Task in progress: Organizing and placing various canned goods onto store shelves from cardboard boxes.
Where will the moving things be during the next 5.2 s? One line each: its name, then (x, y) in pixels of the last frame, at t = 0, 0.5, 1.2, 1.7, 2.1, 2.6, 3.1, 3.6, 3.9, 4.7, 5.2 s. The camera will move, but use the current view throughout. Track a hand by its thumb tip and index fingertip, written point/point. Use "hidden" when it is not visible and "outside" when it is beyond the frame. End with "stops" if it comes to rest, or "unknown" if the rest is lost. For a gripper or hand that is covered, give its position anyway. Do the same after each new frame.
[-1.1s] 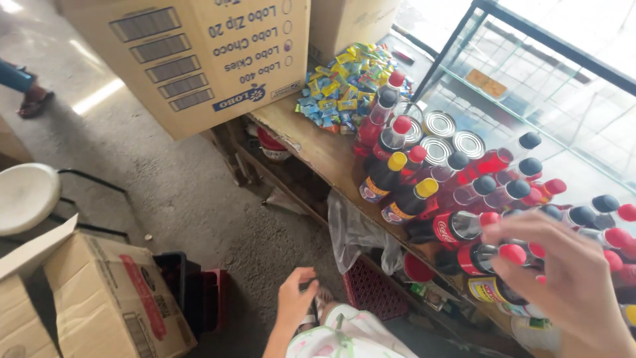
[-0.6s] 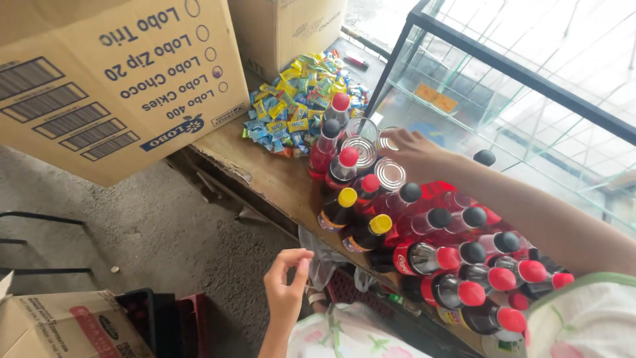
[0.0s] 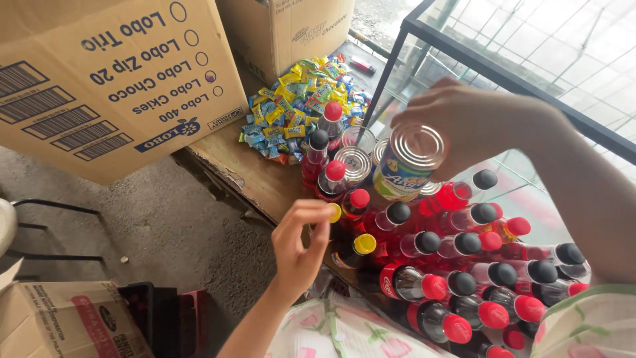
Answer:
green and blue Angel can with fruit picture: (407, 163) (301, 215) (283, 250) (217, 356) outside outside outside outside outside outside outside
blue Angel evaporated milk can: (351, 167) (351, 167) (367, 139) (300, 268) outside outside outside outside outside outside outside
left hand: (326, 220)/(326, 210) (308, 232)/(306, 189) (286, 247)/(282, 218) (232, 340)/(236, 289) outside outside outside outside outside outside outside
right hand: (430, 184)/(387, 131) (359, 161)/(341, 142) (389, 156)/(350, 96) (307, 259)/(229, 177) outside outside outside outside outside outside outside

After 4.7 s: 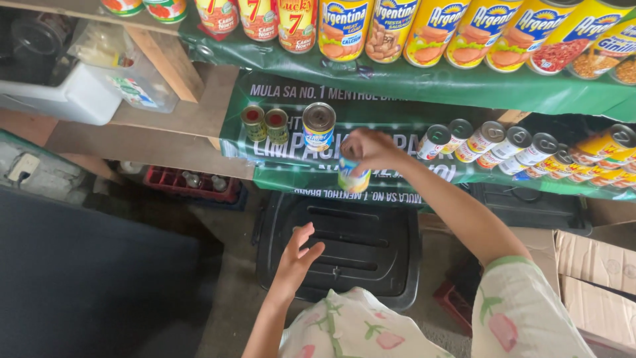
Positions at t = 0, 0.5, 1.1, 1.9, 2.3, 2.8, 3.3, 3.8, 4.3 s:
green and blue Angel can with fruit picture: (354, 169) (347, 135) (352, 127) hidden hidden hidden hidden hidden hidden
left hand: (321, 246)/(310, 223) (303, 255)/(297, 242) (298, 276)/(293, 261) outside outside outside outside outside outside
right hand: (356, 177)/(351, 147) (350, 148)/(348, 108) (356, 152)/(367, 102) outside outside outside outside outside outside

